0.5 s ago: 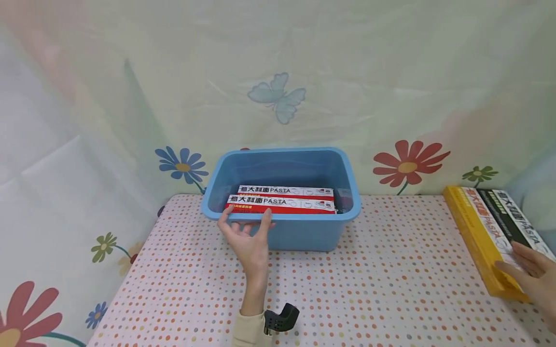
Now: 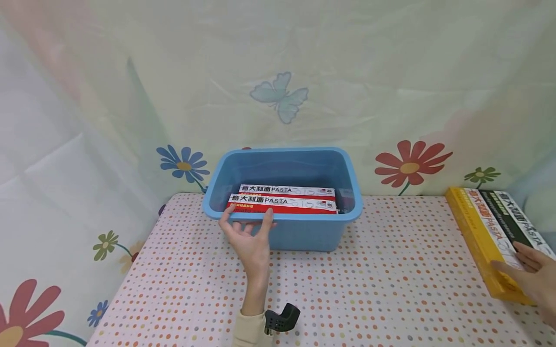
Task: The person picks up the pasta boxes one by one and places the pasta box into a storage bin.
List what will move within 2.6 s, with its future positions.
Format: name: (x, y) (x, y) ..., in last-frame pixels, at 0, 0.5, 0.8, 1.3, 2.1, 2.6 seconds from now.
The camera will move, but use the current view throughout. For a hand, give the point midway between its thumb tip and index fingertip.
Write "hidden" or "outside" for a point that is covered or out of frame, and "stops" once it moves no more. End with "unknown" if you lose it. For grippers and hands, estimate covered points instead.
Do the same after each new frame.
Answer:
yellow and white pasta box: (486, 242) (483, 240) (475, 241) (474, 240) (445, 214) hidden
right hand: (527, 254) (509, 257) (507, 265) (508, 272) (485, 237) unknown

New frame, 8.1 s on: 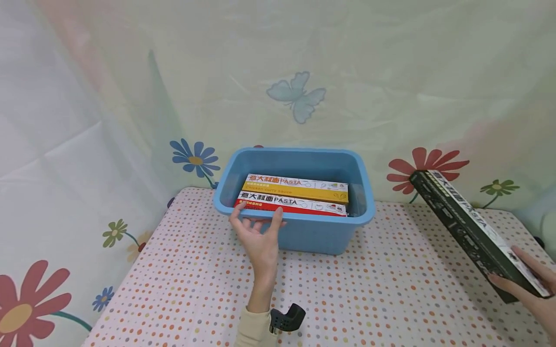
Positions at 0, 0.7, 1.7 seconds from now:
black and white pasta box: hidden (334, 179) (292, 190)

